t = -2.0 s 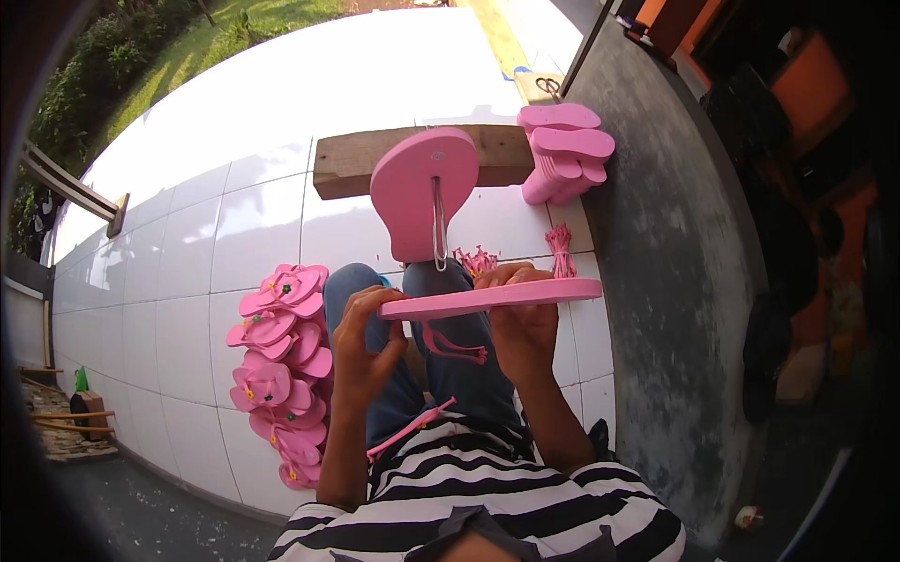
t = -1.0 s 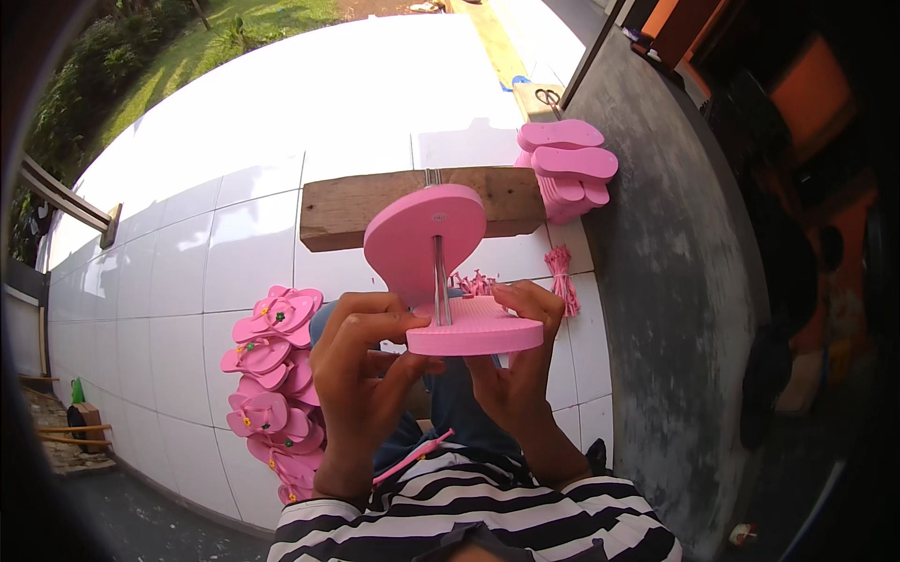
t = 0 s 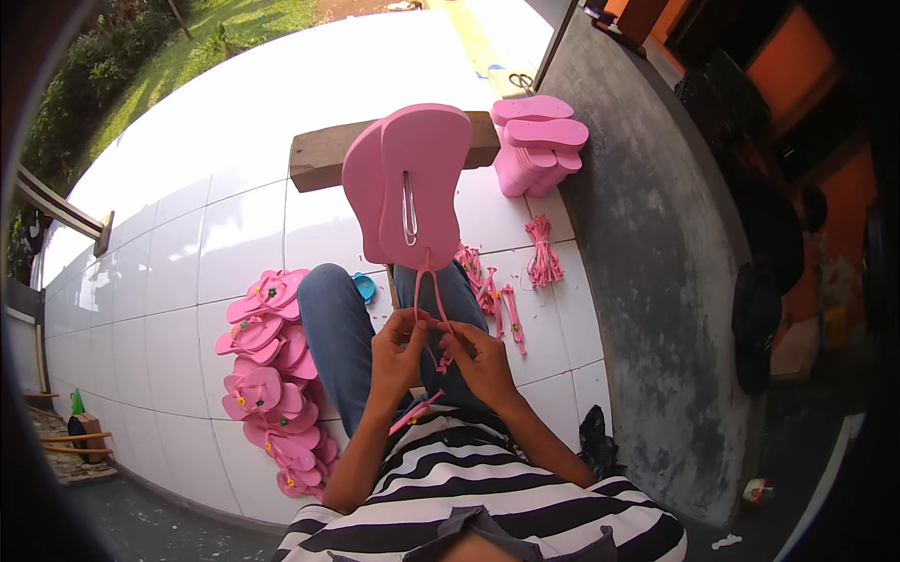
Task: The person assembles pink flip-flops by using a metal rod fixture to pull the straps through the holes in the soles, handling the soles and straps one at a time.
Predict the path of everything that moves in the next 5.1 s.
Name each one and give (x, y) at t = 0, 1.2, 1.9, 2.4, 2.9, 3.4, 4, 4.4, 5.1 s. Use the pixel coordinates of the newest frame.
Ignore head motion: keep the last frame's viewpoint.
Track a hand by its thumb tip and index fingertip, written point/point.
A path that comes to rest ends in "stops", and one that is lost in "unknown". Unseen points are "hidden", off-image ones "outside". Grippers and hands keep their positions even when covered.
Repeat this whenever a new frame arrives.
pink flip-flop with green flower: (422, 185) (428, 185) (412, 173) (424, 184) (429, 203) (433, 202) (441, 227) (439, 259) (469, 361)
left hand: (427, 323)/(424, 310) (410, 304)/(427, 307) (397, 154)/(389, 122) (412, 174)/(397, 147) (394, 208)/(381, 185) (415, 166)/(443, 179) (424, 193)/(439, 198) (429, 234)/(441, 229) (459, 351)/(470, 340)
right hand: (448, 335)/(444, 319) (426, 289)/(413, 269) (424, 254)/(433, 237) (419, 256)/(422, 244) (437, 249)/(444, 230) (424, 206)/(429, 149) (408, 222)/(403, 181) (403, 257)/(407, 212) (441, 374)/(443, 318)

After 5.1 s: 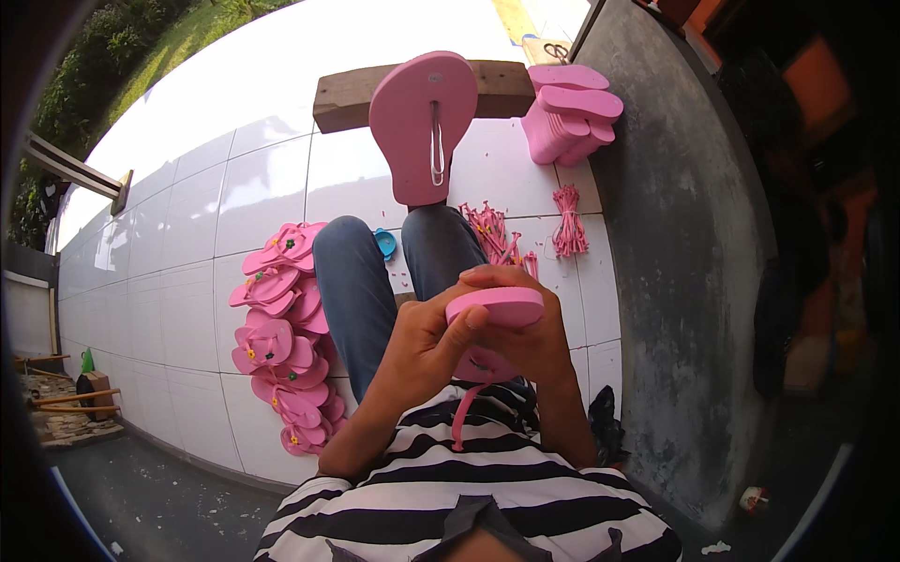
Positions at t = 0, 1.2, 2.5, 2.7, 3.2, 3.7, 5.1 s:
pink flip-flop with green flower: (492, 323) (444, 266) (423, 109) (421, 129) (420, 148) (415, 137) (418, 138)
left hand: (484, 311)/(495, 302) (441, 281)/(442, 247) (436, 106)/(366, 58) (418, 190)/(360, 154) (496, 278)/(499, 267) (466, 248)/(467, 235) (416, 113)/(400, 95)
right hand: (461, 335)/(468, 276) (466, 273)/(478, 235) (453, 150)/(467, 152) (423, 235)/(446, 211) (534, 263)/(526, 258) (502, 196)/(481, 194) (459, 170)/(453, 193)

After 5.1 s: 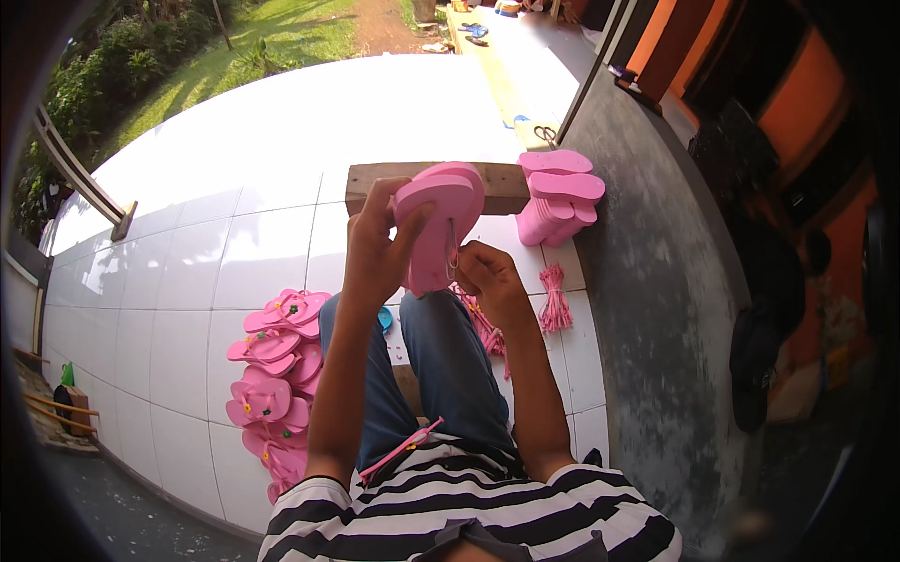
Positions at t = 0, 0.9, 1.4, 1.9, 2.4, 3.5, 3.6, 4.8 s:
pink flip-flop with green flower: (433, 229) (456, 404) (435, 375) (533, 348) (573, 383) stops
pink flip-flop sole: (474, 190) (474, 190) (474, 190) (474, 190) (474, 190) (439, 218) stops
pink strap with yellow flower: (402, 448) (402, 448) (402, 448) (402, 448) (423, 421) (460, 291) (459, 292) (472, 281)
left hand: (428, 205)/(415, 187) (460, 403)/(434, 377) (444, 345)/(426, 331) (442, 384)/(429, 366) (418, 432)/(416, 426) (413, 180)/(408, 154) (418, 175)/(414, 151) (448, 197)/(445, 179)
right hand: (460, 255)/(454, 274) (495, 400)/(475, 387) (458, 381)/(462, 349) (545, 383)/(539, 379) (552, 396)/(553, 395) (466, 285)/(470, 269) (464, 286)/(468, 272) (478, 238)/(487, 213)

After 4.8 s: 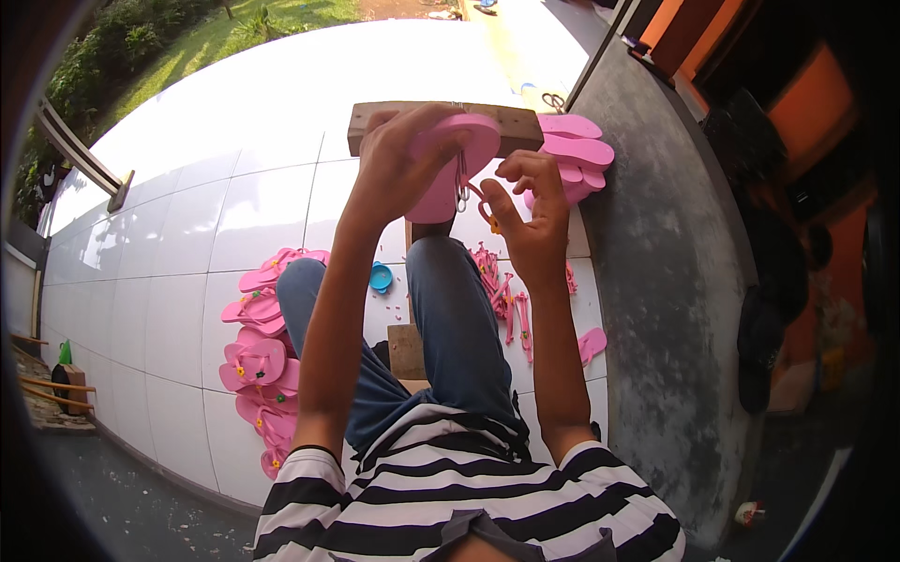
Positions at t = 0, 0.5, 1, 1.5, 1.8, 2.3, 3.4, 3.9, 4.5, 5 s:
pink flip-flop sole: (449, 163) (453, 209) (455, 232) (478, 339) (449, 303) (452, 294) (486, 234) (476, 147) (478, 158) (478, 158)
pink strap with yellow flower: (487, 212) (492, 227) (499, 250) (511, 288) (508, 276) (461, 293) hidden (461, 217) (462, 268) (468, 229)
left hand: (457, 136)/(454, 119) (458, 190)/(453, 170) (458, 221)/(451, 202) (483, 301)/(467, 277) (455, 288)/(440, 265) (402, 299)/(371, 282) (459, 233)/(445, 206) (456, 132)/(437, 114) (450, 309)/(447, 299) (383, 285)/(378, 282)
right hand: (489, 179)/(499, 153) (473, 186)/(464, 171) (464, 217)/(464, 202) (480, 298)/(491, 284) (460, 311)/(474, 300) (500, 291)/(435, 283) (474, 247)/(505, 205) (468, 160)/(526, 130) (457, 308)/(456, 300) (526, 305)/(524, 298)

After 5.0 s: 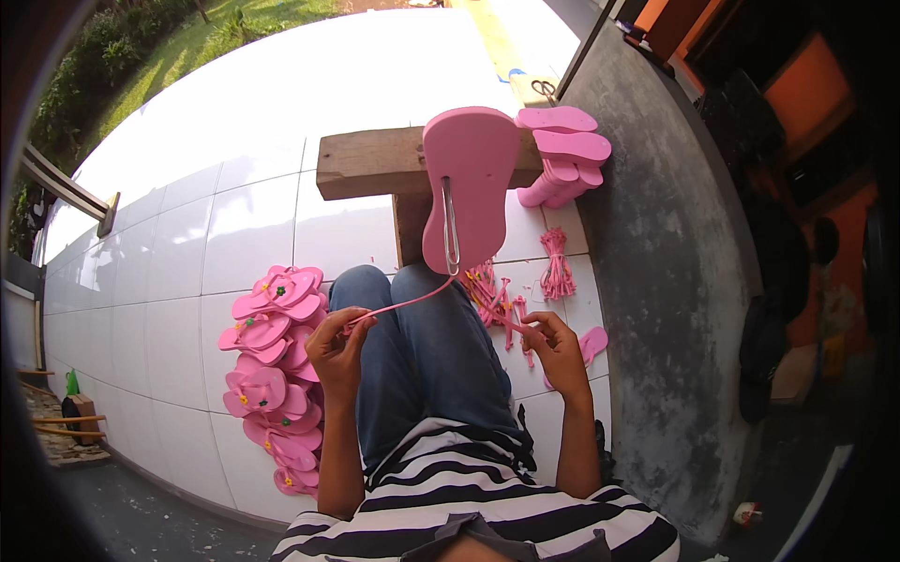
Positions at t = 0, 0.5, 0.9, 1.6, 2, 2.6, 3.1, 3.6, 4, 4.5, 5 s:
pink flip-flop sole: (467, 188) (467, 188) (467, 188) (476, 216) (472, 223) (482, 389) (426, 362) (426, 339) (431, 316) (427, 290) (432, 236)
pink strap with yellow flower: (458, 281) (463, 327) (473, 307) (469, 286) (465, 321) (448, 461) (417, 390) (438, 421) (422, 380) (428, 353) (401, 366)
left hand: (375, 322)/(370, 318) (461, 336)/(459, 327) (407, 183)/(393, 175) (451, 218)/(441, 197) (470, 210)/(479, 192) (483, 359)/(480, 349) (421, 317)/(414, 314) (405, 293)/(399, 287) (456, 338)/(420, 308) (460, 312)/(415, 282) (457, 223)/(398, 164)
right hand: (525, 328)/(522, 319) (470, 345)/(467, 324) (462, 279)/(473, 263) (456, 264)/(459, 254) (454, 247)/(464, 173) (459, 377)/(464, 331) (421, 375)/(441, 354) (432, 390)/(439, 385) (456, 316)/(457, 288) (466, 292)/(482, 279) (462, 257)/(471, 247)

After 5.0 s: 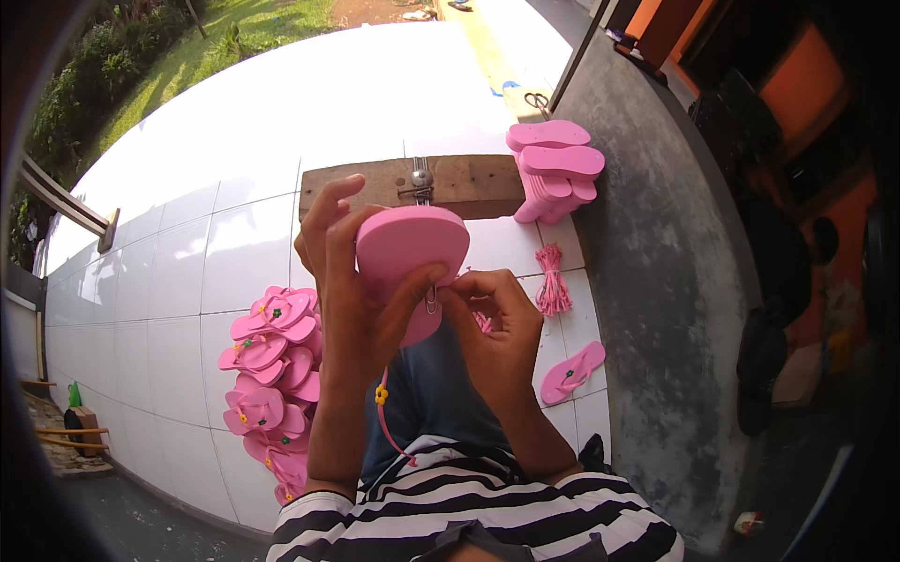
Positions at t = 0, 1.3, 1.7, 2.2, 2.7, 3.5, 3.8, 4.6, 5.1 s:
pink flip-flop with green flower: (572, 372) (572, 372) (572, 372) (572, 372) (572, 372) (572, 372) (577, 365) (408, 404) (392, 349)
pink flip-flop sole: (412, 267) (404, 224) (403, 226) (406, 253) (410, 301) (334, 373) (402, 381) (339, 336) (361, 328)
pink strap with yellow flower: (382, 396) (423, 320) (425, 317) (418, 320) (391, 348) (359, 381) (399, 355) (335, 329) (377, 330)
left hand: (436, 255)/(372, 198) (454, 347)/(453, 341) (392, 205)/(377, 171) (395, 228)/(400, 214) (390, 266)/(397, 264) (282, 382)/(284, 361) (368, 431)/(366, 405) (348, 406)/(339, 372) (351, 400)/(368, 380)
right hand: (443, 287)/(453, 276) (475, 304)/(458, 298) (451, 291)/(433, 316) (450, 277)/(433, 290) (463, 262)/(422, 245) (496, 352)/(506, 329) (542, 370)/(586, 372) (450, 464)/(472, 402) (382, 413)/(416, 345)

